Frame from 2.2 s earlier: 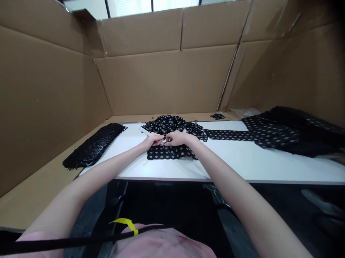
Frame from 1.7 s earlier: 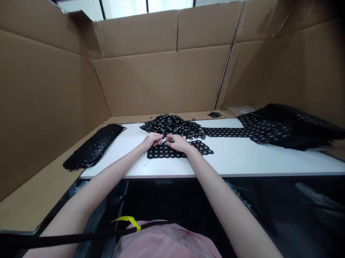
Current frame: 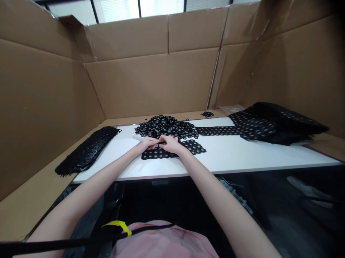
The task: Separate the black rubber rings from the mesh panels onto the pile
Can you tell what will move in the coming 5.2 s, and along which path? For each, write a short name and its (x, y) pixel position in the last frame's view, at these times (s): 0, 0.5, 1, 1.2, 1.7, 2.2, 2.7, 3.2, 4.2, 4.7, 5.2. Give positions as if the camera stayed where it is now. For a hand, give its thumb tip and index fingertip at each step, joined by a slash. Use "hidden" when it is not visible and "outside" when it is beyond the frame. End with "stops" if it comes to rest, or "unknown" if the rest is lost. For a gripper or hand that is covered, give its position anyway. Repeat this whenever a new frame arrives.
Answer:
white pen-like tool: (142, 140) (139, 143) (139, 143) (138, 142) (139, 142) (140, 144) (145, 151) (143, 146) (139, 146) (139, 144) (140, 147)
left hand: (158, 140)/(153, 149) (159, 142)/(153, 152) (159, 143)/(152, 152) (158, 141)/(153, 151) (158, 142)/(152, 151) (160, 146)/(152, 154) (161, 150)/(153, 158) (159, 146)/(153, 154) (159, 146)/(152, 155) (160, 147)/(151, 156) (161, 151)/(152, 158)
right hand: (160, 145)/(159, 144) (162, 149)/(159, 142) (162, 149)/(159, 142) (162, 149)/(160, 142) (162, 149)/(159, 142) (162, 149)/(159, 143) (162, 148)/(160, 143) (160, 153)/(160, 143) stops

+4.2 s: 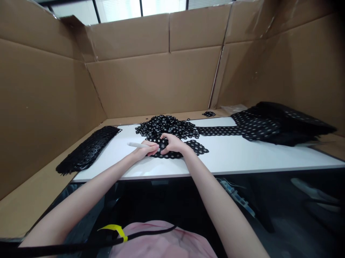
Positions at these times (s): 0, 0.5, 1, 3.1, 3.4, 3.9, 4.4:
white pen-like tool: (139, 145) (139, 143) (140, 146) (139, 139) (137, 140) (140, 142) (141, 138)
left hand: (159, 145)/(152, 155) (160, 147)/(151, 155) (160, 150)/(152, 157) (154, 136)/(156, 149) (153, 135)/(156, 150) (158, 139)/(157, 152) (159, 139)/(155, 152)

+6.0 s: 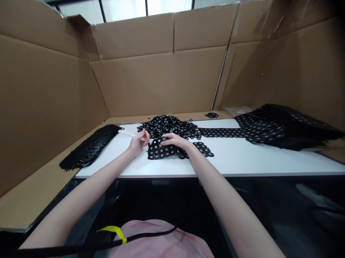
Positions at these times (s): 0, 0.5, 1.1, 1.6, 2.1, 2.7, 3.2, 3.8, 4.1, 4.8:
white pen-like tool: (131, 135) (141, 140) (141, 140) stops
left hand: (146, 128)/(148, 140) (155, 135)/(157, 142) (157, 138)/(159, 140) (159, 140)/(160, 142) (160, 143)/(160, 146) (159, 141)/(160, 144) (160, 142)/(160, 145) stops

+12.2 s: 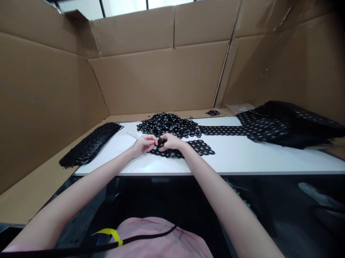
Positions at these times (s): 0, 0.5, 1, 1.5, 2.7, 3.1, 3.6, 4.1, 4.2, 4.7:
right hand: (160, 151)/(164, 145) (160, 151)/(164, 145) (160, 151)/(164, 146) (159, 151)/(163, 146) (157, 152)/(164, 146) (156, 157)/(167, 145) stops

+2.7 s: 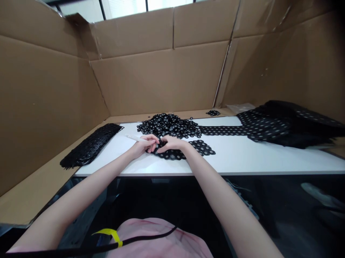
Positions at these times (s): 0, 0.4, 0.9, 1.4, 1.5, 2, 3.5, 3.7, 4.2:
white pen-like tool: (136, 139) (137, 139) (136, 139) (136, 140) (136, 140) (136, 138) (138, 140) (134, 136) (130, 134)
left hand: (156, 141)/(158, 144) (156, 141)/(158, 143) (156, 142)/(158, 145) (156, 141)/(159, 148) (157, 141)/(158, 149) (157, 142)/(156, 150) (158, 145)/(155, 153) (153, 139)/(152, 147) (147, 132)/(149, 138)
right hand: (157, 152)/(165, 147) (156, 157)/(167, 145) (158, 156)/(167, 145) (158, 155)/(166, 146) (158, 155)/(166, 146) (158, 156)/(166, 145) (158, 156)/(166, 144) (158, 156)/(165, 147) (155, 144)/(160, 143)

